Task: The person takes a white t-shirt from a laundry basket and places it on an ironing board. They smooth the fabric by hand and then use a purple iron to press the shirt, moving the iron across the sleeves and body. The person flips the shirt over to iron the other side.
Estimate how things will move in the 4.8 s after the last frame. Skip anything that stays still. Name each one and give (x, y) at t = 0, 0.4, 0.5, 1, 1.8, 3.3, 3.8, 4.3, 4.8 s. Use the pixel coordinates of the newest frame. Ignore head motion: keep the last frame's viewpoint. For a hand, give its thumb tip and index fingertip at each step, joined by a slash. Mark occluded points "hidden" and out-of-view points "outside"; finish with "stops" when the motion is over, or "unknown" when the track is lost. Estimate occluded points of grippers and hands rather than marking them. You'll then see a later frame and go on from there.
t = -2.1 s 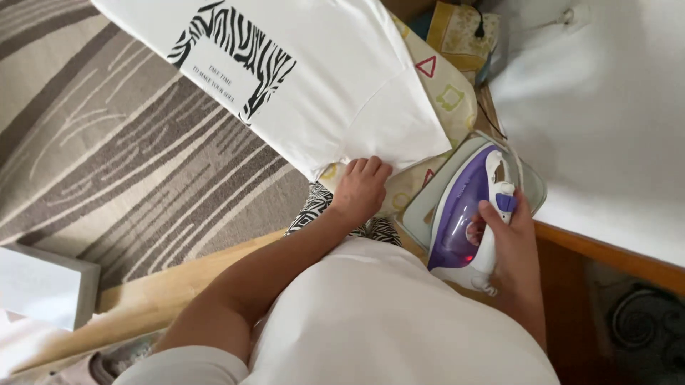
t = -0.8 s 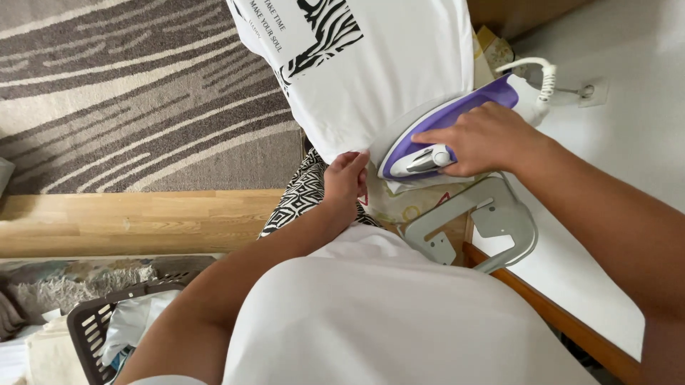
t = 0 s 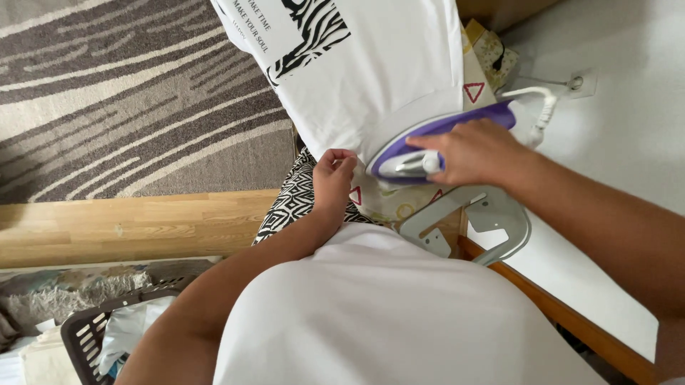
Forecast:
purple and white iron: (449, 147) (479, 126) (478, 124) (435, 141) (468, 137) (440, 77) (392, 93) (373, 99) (357, 120)
left hand: (354, 160)/(354, 157) (390, 192)/(391, 175) (394, 189)/(393, 175) (395, 206)/(392, 201) (351, 151)/(350, 156) (350, 157)/(349, 176) (324, 160)/(335, 168) (323, 168)/(321, 173) (336, 171)/(332, 165)
right hand: (432, 179)/(409, 142) (464, 142)/(460, 101) (468, 137)/(461, 97) (418, 167)/(400, 130) (452, 157)/(441, 119) (427, 88)/(422, 42) (378, 127)/(357, 94) (359, 134)/(334, 102) (333, 140)/(323, 102)

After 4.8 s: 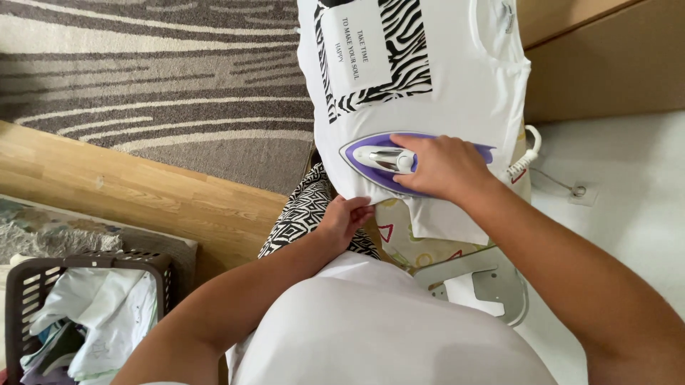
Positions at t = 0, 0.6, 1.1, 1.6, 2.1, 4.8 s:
purple and white iron: (417, 164) (525, 241) (488, 297) stops
white t-shirt with zebra print: (407, 80) (407, 80) (407, 80) (407, 80) (407, 80) (327, 55)
left hand: (369, 200)/(364, 192) (362, 195)/(353, 193) (353, 192)/(355, 193) (315, 90)/(317, 83) outside outside
right hand: (395, 175)/(394, 138) (518, 248)/(527, 205) (464, 325)/(461, 281) (397, 225)/(403, 218) (453, 195)/(458, 191) (499, 219)/(499, 228)

